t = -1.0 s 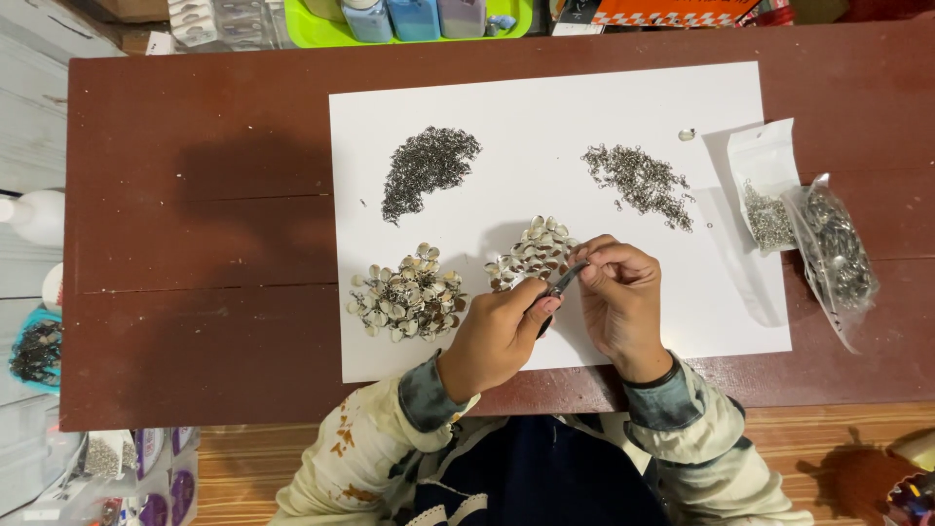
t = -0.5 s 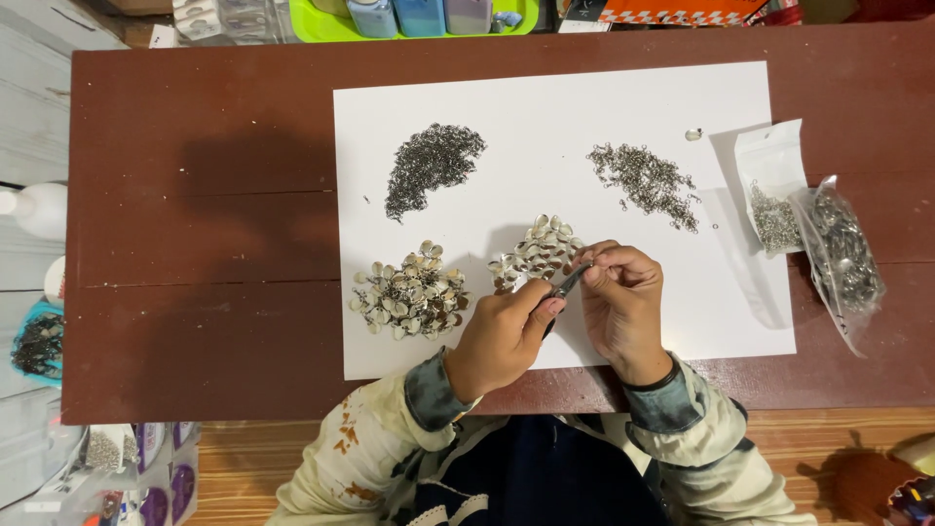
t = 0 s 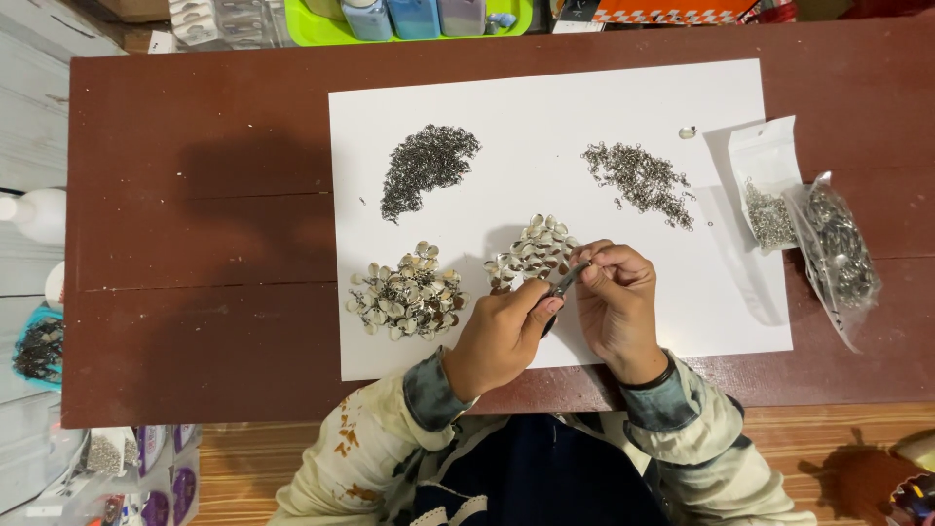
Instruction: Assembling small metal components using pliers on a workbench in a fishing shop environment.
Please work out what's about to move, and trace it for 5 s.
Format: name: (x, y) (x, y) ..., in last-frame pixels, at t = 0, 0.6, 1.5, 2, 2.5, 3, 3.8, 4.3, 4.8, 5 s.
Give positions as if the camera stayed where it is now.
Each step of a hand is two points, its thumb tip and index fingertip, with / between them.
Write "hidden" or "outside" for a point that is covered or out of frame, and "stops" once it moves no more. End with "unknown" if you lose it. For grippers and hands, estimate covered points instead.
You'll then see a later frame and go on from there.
black-handled pliers: (557, 289) (557, 289) (550, 287) (551, 288) (551, 288) (505, 283) (498, 296) stops
tiny metal split ring: (590, 262) (590, 261) (584, 259) (584, 260) (585, 259) (529, 250) (526, 264) (527, 265) (529, 266) (536, 267)
left hand: (550, 298)/(548, 313) (548, 297)/(548, 314) (547, 298)/(546, 305) (547, 297)/(544, 311) (545, 297)/(543, 315) (501, 292)/(506, 314) (491, 306)/(492, 326) (495, 308)/(495, 326) stops
right hand: (583, 264)/(593, 263) (582, 266)/(594, 263) (579, 261)/(581, 256) (574, 262)/(574, 258) (575, 261)/(575, 257) (548, 266)/(564, 245) (537, 282)/(540, 268) (536, 282)/(538, 279) (552, 271)/(552, 271) (548, 273)/(552, 260)

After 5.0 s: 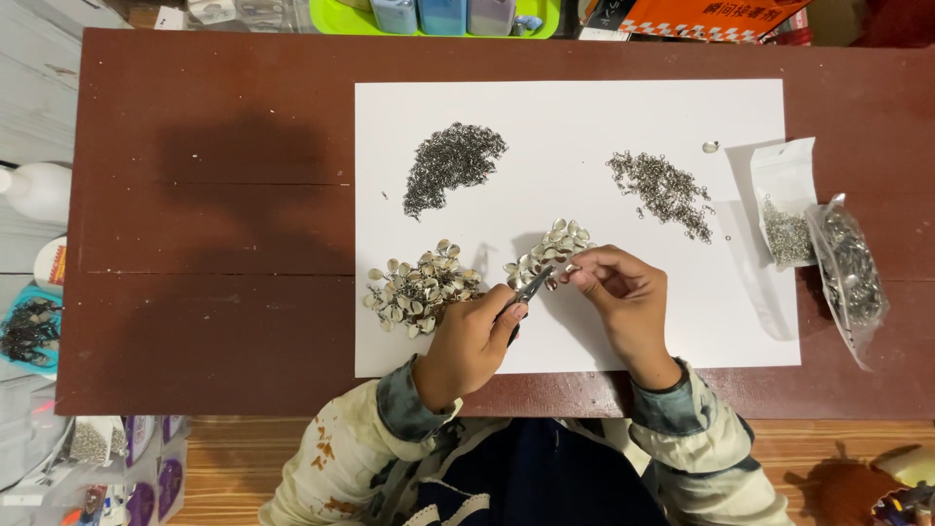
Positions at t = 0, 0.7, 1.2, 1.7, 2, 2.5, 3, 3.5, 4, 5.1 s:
black-handled pliers: (520, 297) (535, 317) (539, 319) (540, 327) (539, 325) (539, 330) (534, 323) (527, 308) (518, 303) (513, 309)
silver spinner blade: (565, 273) (580, 289) (581, 294) (585, 301) (584, 301) (584, 306) (579, 297) (570, 289) (563, 287) (556, 293)
tiny metal split ring: (554, 266) (572, 291) (575, 294) (577, 301) (577, 299) (579, 305) (575, 299) (566, 291) (562, 292) (555, 296)
left hand: (517, 307)/(514, 325) (533, 321)/(530, 345) (537, 321)/(534, 351) (539, 329)/(530, 359) (537, 329)/(529, 360) (540, 332)/(528, 364) (533, 327)/(525, 354) (523, 319)/(528, 309) (492, 307)/(502, 297) (485, 318)/(490, 305)
right hand: (564, 272)/(569, 260) (582, 290)/(585, 304) (586, 292)/(586, 306) (596, 296)/(598, 313) (589, 297)/(591, 315) (591, 301)/(594, 321) (576, 295)/(581, 295) (571, 283)/(578, 281) (561, 284)/(565, 285) (554, 291)/(548, 292)

